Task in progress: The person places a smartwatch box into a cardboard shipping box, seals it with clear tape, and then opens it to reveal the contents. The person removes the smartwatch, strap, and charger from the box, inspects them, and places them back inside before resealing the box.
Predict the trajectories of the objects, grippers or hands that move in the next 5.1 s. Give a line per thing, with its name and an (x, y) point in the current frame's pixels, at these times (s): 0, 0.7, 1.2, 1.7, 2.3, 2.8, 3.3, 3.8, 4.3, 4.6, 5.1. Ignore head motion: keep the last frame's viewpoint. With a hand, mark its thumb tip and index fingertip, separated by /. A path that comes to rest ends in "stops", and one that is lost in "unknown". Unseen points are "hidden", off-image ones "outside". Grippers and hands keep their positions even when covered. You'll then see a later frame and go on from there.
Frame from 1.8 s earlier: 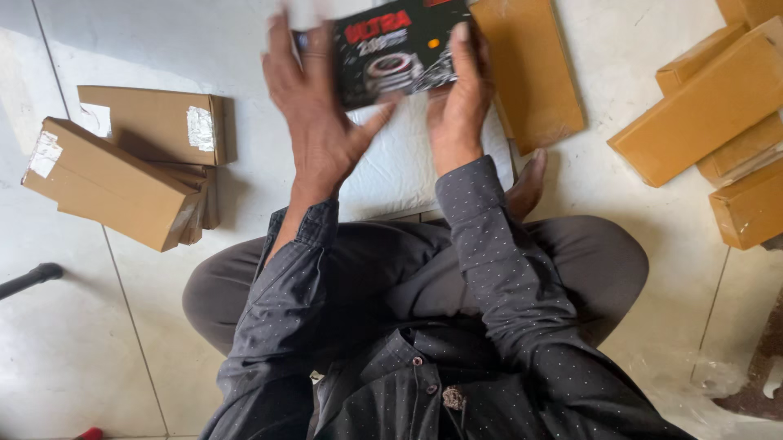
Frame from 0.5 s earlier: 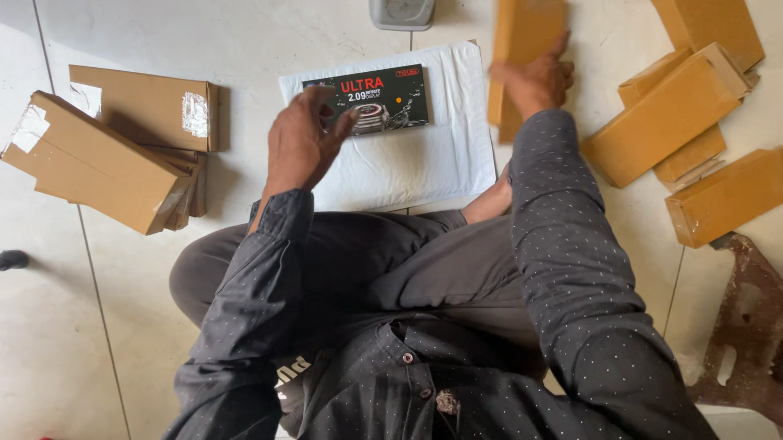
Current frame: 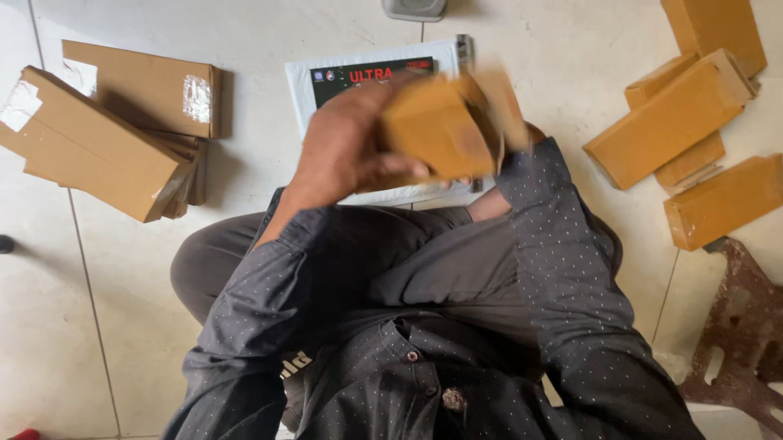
black smartwatch box: (371, 81) (371, 81) (371, 81) (371, 81) (371, 81) (352, 91) (365, 96) (519, 21) (415, 54) (392, 57) (335, 93)
brown cardboard shipping box: (440, 128) (378, 125) (287, 73) (294, 77) (383, 69) (235, 88) (263, 78) (371, 103) (367, 132) (363, 136) (354, 120)
left hand: (425, 174)/(410, 71) (357, 80)/(321, 40) (204, 29)/(139, 29) (205, 34)/(157, 41) (385, 90)/(342, 76) (162, 56)/(143, 35) (201, 65)/(180, 30) (331, 80)/(337, 52) (316, 61)/(332, 48) (303, 54)/(323, 47) (272, 54)/(313, 51)
right hand: (525, 40)/(451, 87) (410, 34)/(396, 56) (360, 100)/(363, 57) (378, 111)/(370, 81) (414, 50)/(409, 64) (366, 78)/(372, 42) (377, 100)/(389, 72) (523, 51)/outside (408, 92)/(424, 32) (391, 91)/outside (362, 133)/(346, 94)

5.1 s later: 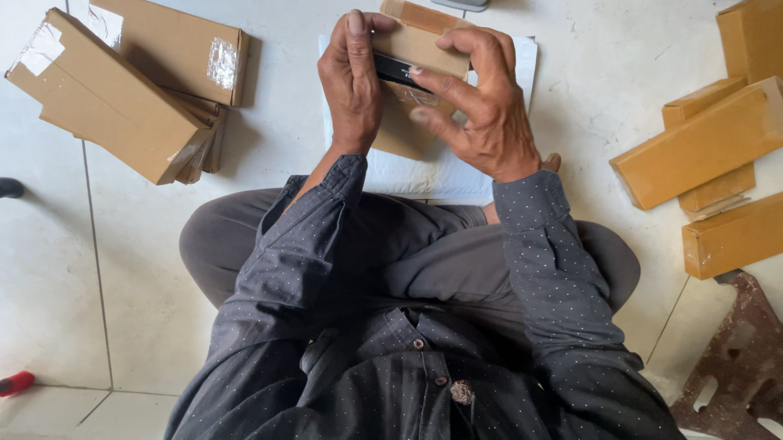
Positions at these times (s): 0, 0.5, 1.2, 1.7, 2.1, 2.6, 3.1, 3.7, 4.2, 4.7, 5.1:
black smartwatch box: (404, 73) (430, 46) hidden hidden hidden hidden hidden hidden hidden hidden hidden
brown cardboard shipping box: (414, 104) (420, 92) (431, 125) (437, 124) (438, 124) (434, 143) (429, 151) (436, 144) (433, 104) (438, 105) (431, 107)
left hand: (351, 24)/(386, 30) (398, 39)/outside (408, 42)/(404, 52) (424, 57)/(417, 42) (412, 61)/(417, 43) (421, 63)/(419, 62) (421, 73)/(411, 80) (454, 85)/(425, 66) (462, 43)/(450, 4) (460, 48)/outside (454, 45)/outside
right hand: (419, 119)/(415, 77) (434, 80)/(488, 22) (454, 62)/(467, 40) (468, 57)/(469, 17) (480, 52)/(467, 21) (464, 67)/(455, 59) (470, 83)/(457, 77) (460, 70)/(464, 69) outside unknown

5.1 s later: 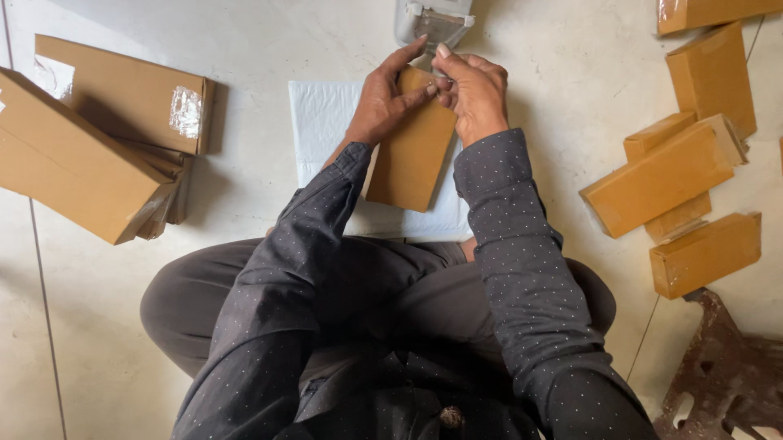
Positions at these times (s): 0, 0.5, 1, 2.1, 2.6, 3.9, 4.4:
brown cardboard shipping box: (412, 144) (399, 163) (427, 78) (457, 105) (448, 97) (435, 80) (445, 76)
strip of clear tape: (437, 66) (427, 46) (469, 70) (469, 109) (478, 119) (457, 93) (447, 90)
left hand: (432, 91)/(423, 39) (406, 104)/(386, 77) (428, 97)/(400, 71) (455, 132)/(431, 59) (450, 121)/(416, 50) (424, 110)/(441, 81) (425, 91)/(441, 89)
right hand: (444, 48)/(444, 60) (436, 38)/(433, 54) (493, 45)/(495, 61) (467, 107)/(472, 125) (482, 129)/(491, 137) (489, 91)/(482, 119) (484, 88)/(470, 118)

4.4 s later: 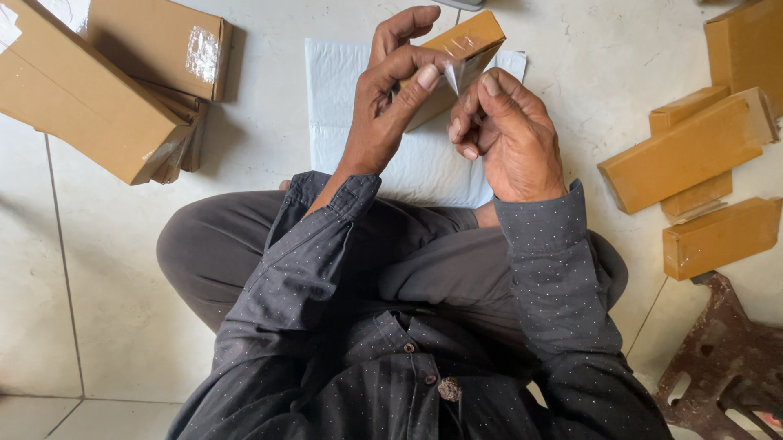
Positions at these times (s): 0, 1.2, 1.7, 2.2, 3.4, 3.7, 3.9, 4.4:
brown cardboard shipping box: (455, 59) (462, 72) (473, 77) (471, 84) (462, 66) (476, 75) (414, 59) (410, 62)
strip of clear tape: (455, 76) (460, 110) (463, 99) (467, 91) (485, 115) (490, 107) (481, 97) (457, 94)
left hand: (430, 76)/(449, 72) (447, 78)/(436, 93) (454, 78)/(444, 88) (482, 113)/(455, 93) (464, 140)/(438, 23) (470, 130)/(461, 48) (445, 111)/(457, 58) (432, 116)/(425, 91)
right hand: (497, 78)/(479, 111) (473, 94)/(466, 116) (476, 86)/(462, 112) (491, 82)/(476, 113) (494, 119)/(496, 118) (508, 99)/(497, 107) (519, 91)/(505, 115) (478, 79)/(476, 110)

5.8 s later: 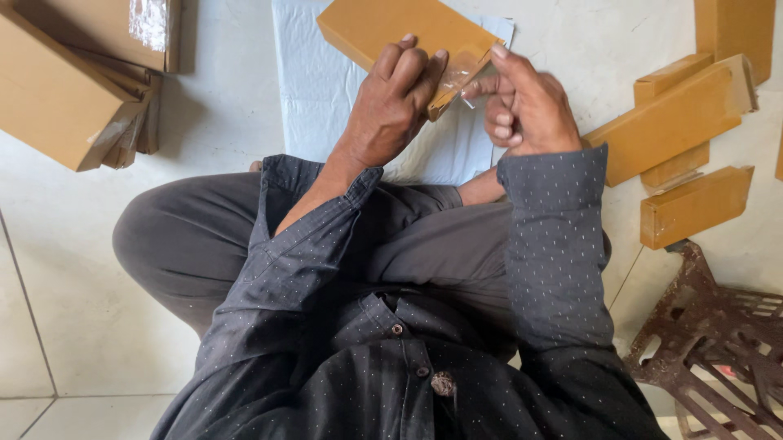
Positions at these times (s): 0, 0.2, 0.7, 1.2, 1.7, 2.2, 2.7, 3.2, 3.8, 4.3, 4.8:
brown cardboard shipping box: (410, 39) (426, 50) (483, 82) (443, 166) (442, 158) (451, 161) (449, 163) (448, 162) (471, 111) (438, 99) (447, 77)
strip of clear tape: (460, 78) (473, 96) (473, 74) (460, 85) (451, 93) (452, 103) (457, 100) (459, 97) (504, 119) (505, 116) (530, 119)
left hand: (429, 98)/(443, 49) (431, 100)/(453, 62) (457, 114)/(456, 68) (453, 128)/(448, 87) (443, 125)/(445, 88) (455, 136)/(470, 102) (454, 137)/(468, 91) (454, 129)/(471, 92) (458, 155)/(471, 106) (468, 131)/(491, 105) (378, 50)/outside
right hand: (505, 49)/(474, 94) (543, 118)/(481, 128) (531, 162)/(560, 115) (466, 133)/(482, 109) (446, 133)/(467, 105) (452, 136)/(470, 107) (456, 134)/(470, 107) (454, 127)/(468, 104) (516, 144)/(527, 59) (524, 98)/(517, 57) (575, 83)/(556, 44)

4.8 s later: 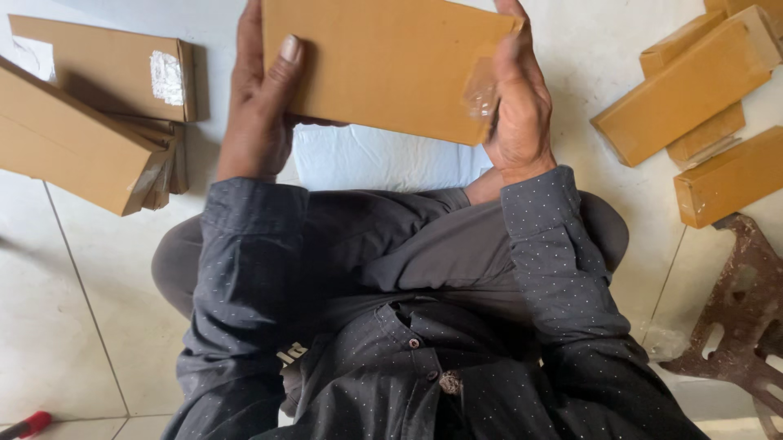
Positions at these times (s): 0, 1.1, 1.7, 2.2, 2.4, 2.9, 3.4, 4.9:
brown cardboard shipping box: (385, 64) (400, 97) (371, 69) (387, 79) (399, 98) (407, 86) (405, 105) (425, 47)
strip of clear tape: (481, 90) (485, 102) (463, 47) (475, 59) (484, 96) (492, 83) (487, 111) hidden
left hand: (303, 51)/outside (324, 48)/(320, 45) (266, 32)/(278, 33) (298, 47)/(299, 47) (316, 55)/(321, 56) (280, 34)/(322, 51) (289, 42)/(325, 61) (363, 90)/(341, 34)
right hand: (522, 43)/(500, 6) (535, 23)/(467, 36) (474, 47)/(453, 38) (472, 41)/(463, 47) (498, 33)/(471, 34) (563, 13)/(475, 15) (536, 16)/(478, 39) (558, 10)/(498, 11)

